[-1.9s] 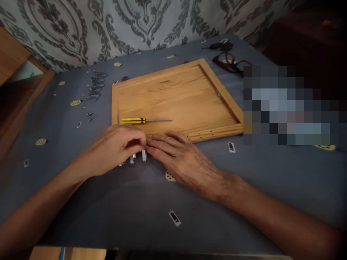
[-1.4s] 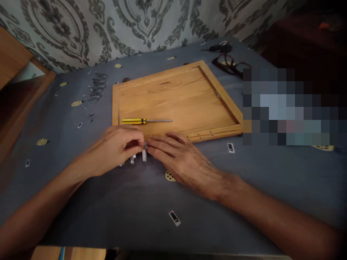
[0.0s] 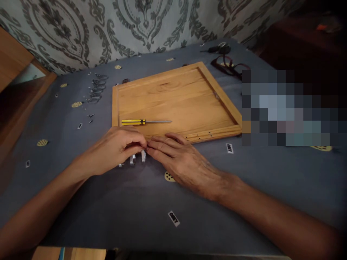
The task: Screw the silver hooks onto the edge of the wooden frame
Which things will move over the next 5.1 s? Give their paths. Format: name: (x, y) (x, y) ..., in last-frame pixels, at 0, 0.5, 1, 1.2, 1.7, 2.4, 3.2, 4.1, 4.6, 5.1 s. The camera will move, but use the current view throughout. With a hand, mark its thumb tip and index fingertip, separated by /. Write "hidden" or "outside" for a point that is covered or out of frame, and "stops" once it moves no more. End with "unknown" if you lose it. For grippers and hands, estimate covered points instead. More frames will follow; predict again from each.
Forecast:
left hand: (144, 146)/(143, 151) (141, 145)/(144, 148) (145, 146)/(147, 148) (144, 146)/(145, 149) (144, 147)/(144, 150) (144, 146)/(142, 151) (147, 163)/(148, 144) (148, 163)/(148, 149) (147, 163)/(143, 154) (142, 159)/(145, 148)

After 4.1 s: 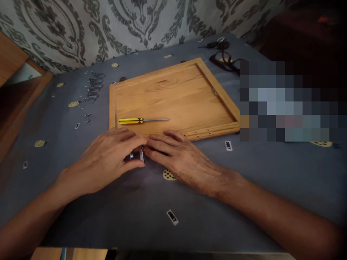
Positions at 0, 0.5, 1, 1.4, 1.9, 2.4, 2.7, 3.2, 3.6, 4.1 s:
left hand: (146, 162)/(146, 148) (145, 162)/(141, 153) (139, 158)/(143, 147) (139, 147)/(135, 150) (139, 144)/(135, 152) (144, 160)/(139, 143) (144, 161)/(138, 149) (145, 160)/(138, 149) (146, 161)/(137, 151) (127, 123)/(131, 119)

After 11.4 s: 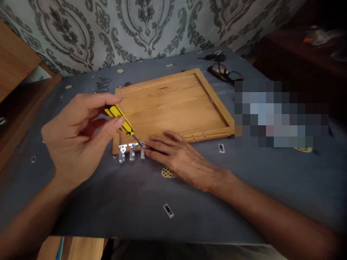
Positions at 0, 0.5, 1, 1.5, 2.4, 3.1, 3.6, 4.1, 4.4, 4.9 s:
yellow and black screwdriver: (128, 128) (124, 129) (124, 129) (121, 130) (122, 128) (129, 128) (128, 128) stops
left hand: (123, 119)/(120, 94) (115, 119)/(111, 96) (121, 123)/(114, 96) (119, 121)/(114, 100) (118, 118)/(118, 98) (124, 121)/(118, 94) (125, 122)/(119, 94) (126, 125)/(121, 96) (127, 124)/(120, 97) (128, 124)/(116, 98)
right hand: (157, 157)/(144, 155) (160, 156)/(143, 155) (160, 156)/(142, 155) (142, 165)/(143, 157) (141, 160)/(143, 159) stops

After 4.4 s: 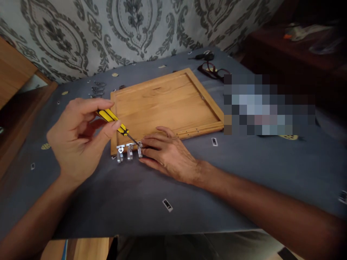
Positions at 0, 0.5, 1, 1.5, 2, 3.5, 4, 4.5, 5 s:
yellow and black screwdriver: (122, 129) (121, 128) (86, 135) (66, 164) (66, 164) (107, 124) (125, 132) (123, 132) (122, 131)
left hand: (122, 123)/(112, 98) (122, 123)/(109, 99) (119, 140)/(119, 128) (134, 166)/(126, 151) (131, 159)/(127, 150) (109, 108)/(107, 96) (128, 119)/(133, 112) (124, 119)/(124, 111) (121, 117)/(118, 113)

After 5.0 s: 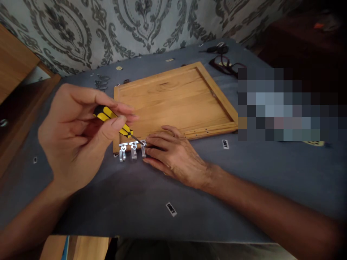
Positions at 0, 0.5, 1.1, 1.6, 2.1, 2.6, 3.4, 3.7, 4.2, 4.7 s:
left hand: (125, 114)/(121, 109) (125, 114)/(121, 111) (122, 114)/(118, 107) (124, 114)/(119, 108) (123, 114)/(119, 108) (126, 114)/(120, 110) (126, 114)/(120, 108) (126, 117)/(120, 109) (125, 126)/(129, 112) (113, 122)/(117, 108)

